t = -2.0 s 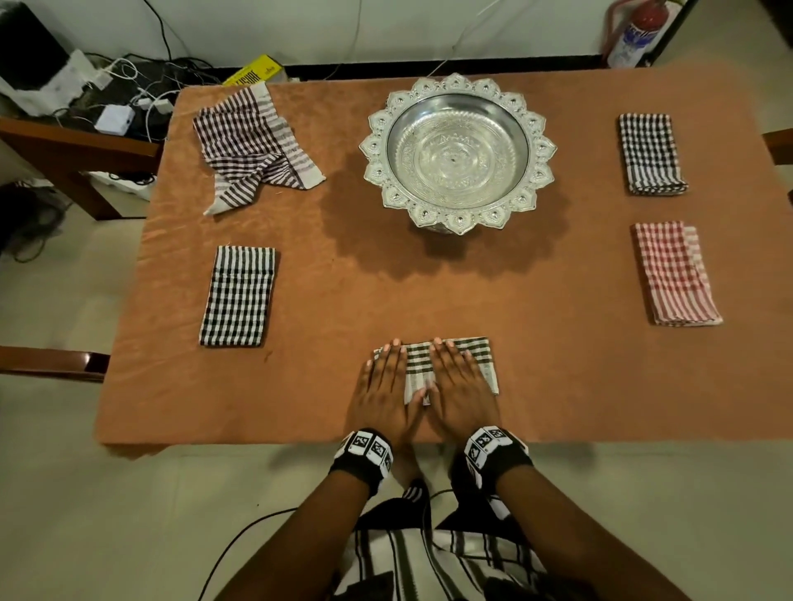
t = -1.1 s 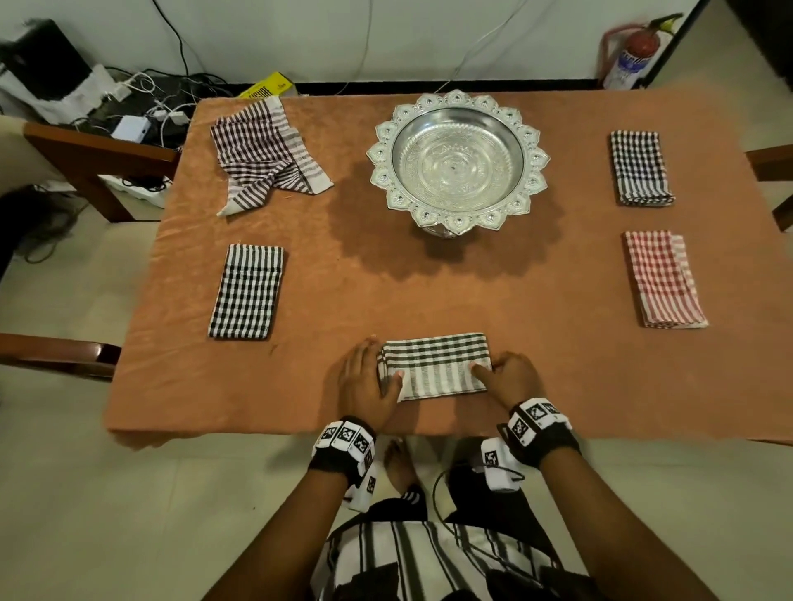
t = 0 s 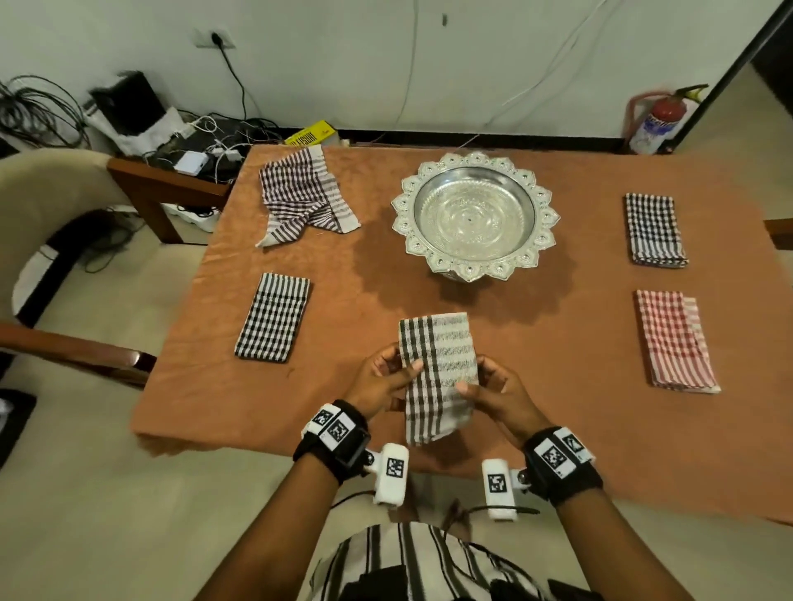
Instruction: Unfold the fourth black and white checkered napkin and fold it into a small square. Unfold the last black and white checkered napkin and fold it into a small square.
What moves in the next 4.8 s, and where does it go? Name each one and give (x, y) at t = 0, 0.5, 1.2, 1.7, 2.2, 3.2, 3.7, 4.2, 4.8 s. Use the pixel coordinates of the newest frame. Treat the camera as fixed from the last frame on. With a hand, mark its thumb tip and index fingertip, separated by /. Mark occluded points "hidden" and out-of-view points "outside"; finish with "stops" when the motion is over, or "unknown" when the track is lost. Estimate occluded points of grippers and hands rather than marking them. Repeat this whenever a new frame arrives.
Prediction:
white napkin with black checkered stripes: (437, 375) (391, 357) (327, 283) (315, 238) (299, 201) (307, 206) stops
dark maroon and white checkered napkin: (302, 196) (302, 196) (302, 187) (250, 193) (200, 248) (203, 245) (352, 367) (514, 473) (498, 406)
left hand: (423, 366)/(423, 353) (347, 327)/(350, 311) (312, 218)/(294, 178) (236, 200)/(236, 190) (201, 275)/(193, 259) (206, 263)/(194, 235) (345, 378)/(336, 334) (444, 408)/(469, 365) (350, 341)/(369, 332)
right hand: (457, 387)/(455, 367) (400, 350)/(400, 329) (327, 283)/(342, 268) (312, 234)/(332, 228) (308, 203)/(311, 197) (263, 232)/(264, 231) (376, 315)/(371, 309) (482, 393)/(447, 388) (624, 361)/(611, 355)

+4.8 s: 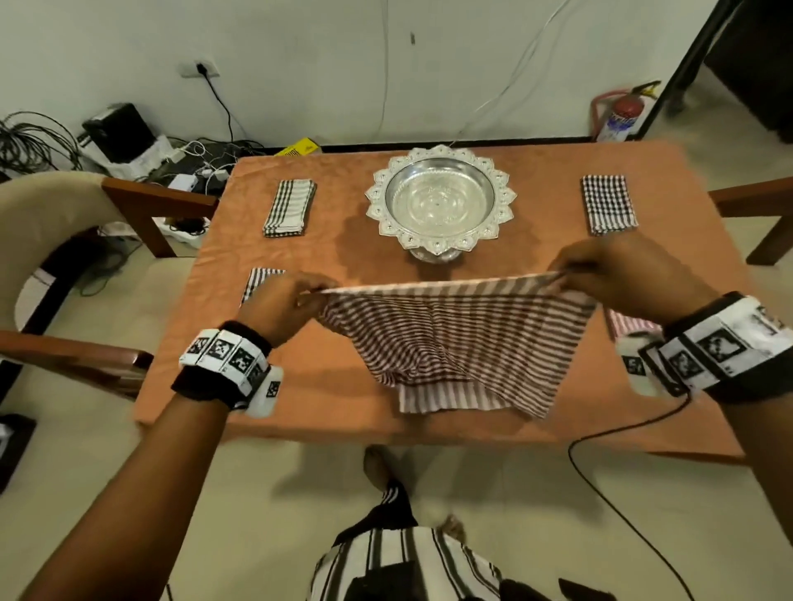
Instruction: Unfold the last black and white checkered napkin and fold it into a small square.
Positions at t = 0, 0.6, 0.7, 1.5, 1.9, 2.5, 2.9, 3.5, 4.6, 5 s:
dark maroon and white checkered napkin: (456, 341) (458, 310) (448, 340) (435, 365) (436, 366) (441, 346) (439, 341) (438, 344) (437, 355) (437, 355)
left hand: (326, 300)/(343, 291) (290, 335)/(296, 320) (306, 391)/(314, 376) (341, 421)/(336, 414) (351, 324)/(340, 341) (364, 274)/(357, 276) (359, 339)/(349, 343) (344, 402)/(341, 395) (391, 394)/(365, 359) (386, 388)/(361, 356)
right hand: (555, 288)/(545, 285) (623, 322)/(627, 308) (601, 395)/(601, 375) (536, 410)/(538, 405) (510, 312)/(518, 319) (510, 280)/(521, 285) (517, 350)/(533, 363) (534, 412)/(540, 406) (451, 393)/(479, 363) (491, 384)/(517, 360)

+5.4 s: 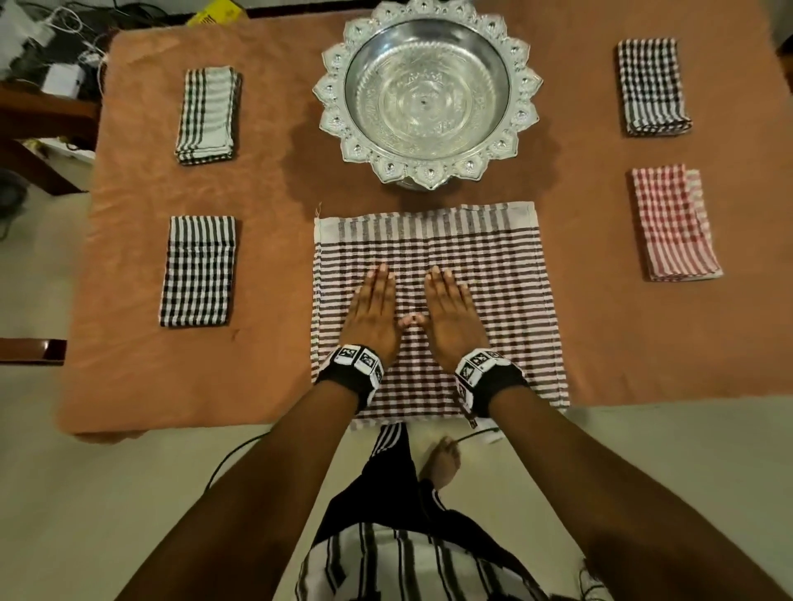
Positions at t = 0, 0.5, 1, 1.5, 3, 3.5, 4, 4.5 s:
dark maroon and white checkered napkin: (434, 312) (434, 312) (434, 312) (433, 316) (434, 344) stops
left hand: (410, 312)/(387, 277) (374, 305)/(342, 259) (356, 279)/(332, 233) (321, 228)/(310, 221) (311, 410)/(314, 395) (313, 421)/(315, 400) (413, 359)/(395, 327) (399, 364)/(368, 321)
right hand: (421, 313)/(433, 277) (469, 296)/(493, 255) (471, 268)/(493, 223) (525, 219)/(528, 207) (557, 404)/(555, 391) (560, 416)/(554, 401) (442, 358)/(447, 325) (442, 367)/(475, 321)

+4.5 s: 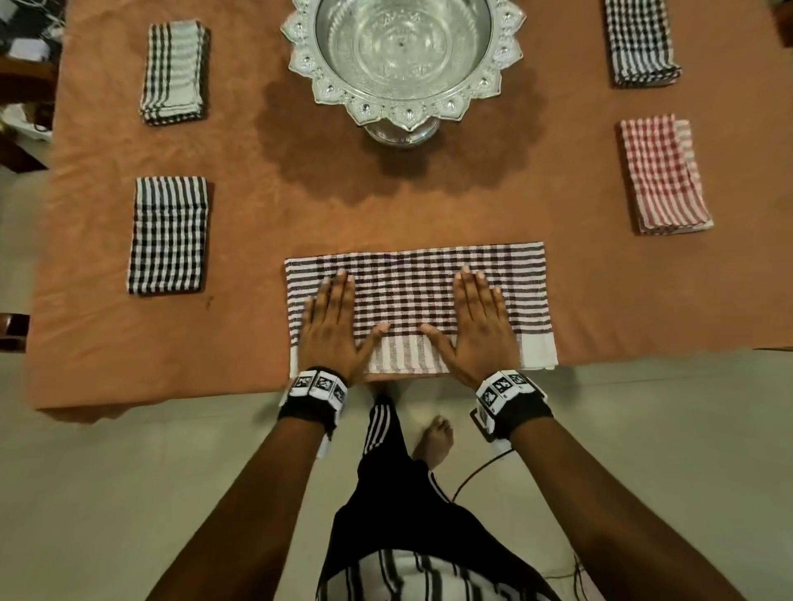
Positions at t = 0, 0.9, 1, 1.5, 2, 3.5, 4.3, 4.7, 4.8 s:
dark maroon and white checkered napkin: (419, 310) (419, 310) (419, 310) (419, 310) (421, 310) (372, 310) (352, 314) stops
left hand: (383, 325)/(350, 282) (383, 295)/(352, 256) (372, 297)/(333, 257) (349, 304)/(304, 264) (435, 311)/(389, 267) (343, 314)/(346, 291) (302, 338)/(292, 291) (288, 333)/(272, 297) (280, 326)/(266, 295)
right hand: (427, 326)/(461, 278) (401, 293)/(419, 252) (422, 284)/(450, 246) (544, 284)/(559, 287) (515, 310)/(542, 297) (437, 298)/(439, 289) (421, 305)/(432, 289) (418, 302)/(429, 290) (404, 308)/(411, 293)

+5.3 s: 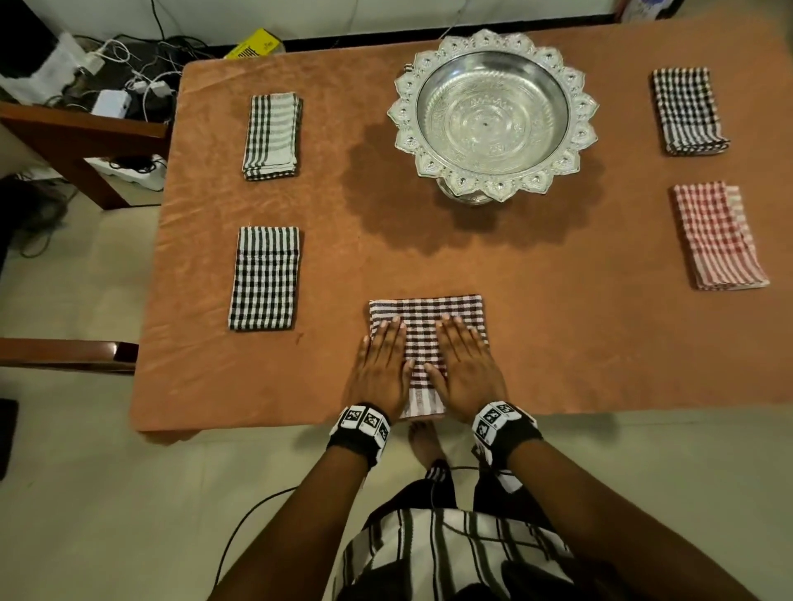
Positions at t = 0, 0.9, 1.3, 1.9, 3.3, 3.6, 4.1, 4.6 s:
dark maroon and white checkered napkin: (426, 352) (426, 352) (432, 354) (436, 356) (447, 335) stops
left hand: (408, 361)/(400, 326) (402, 345)/(390, 310) (387, 308)/(378, 289) (402, 325)/(406, 302) (424, 342)/(421, 313) (429, 356)/(409, 321) (407, 348)/(392, 321) (393, 339)/(389, 340)
right hand: (429, 364)/(441, 326) (458, 339)/(470, 301) (461, 301)/(479, 306) (468, 317)/(462, 310) (459, 349)/(447, 317) (440, 359)/(445, 323) (507, 319)/(519, 302) (479, 327)/(492, 320)

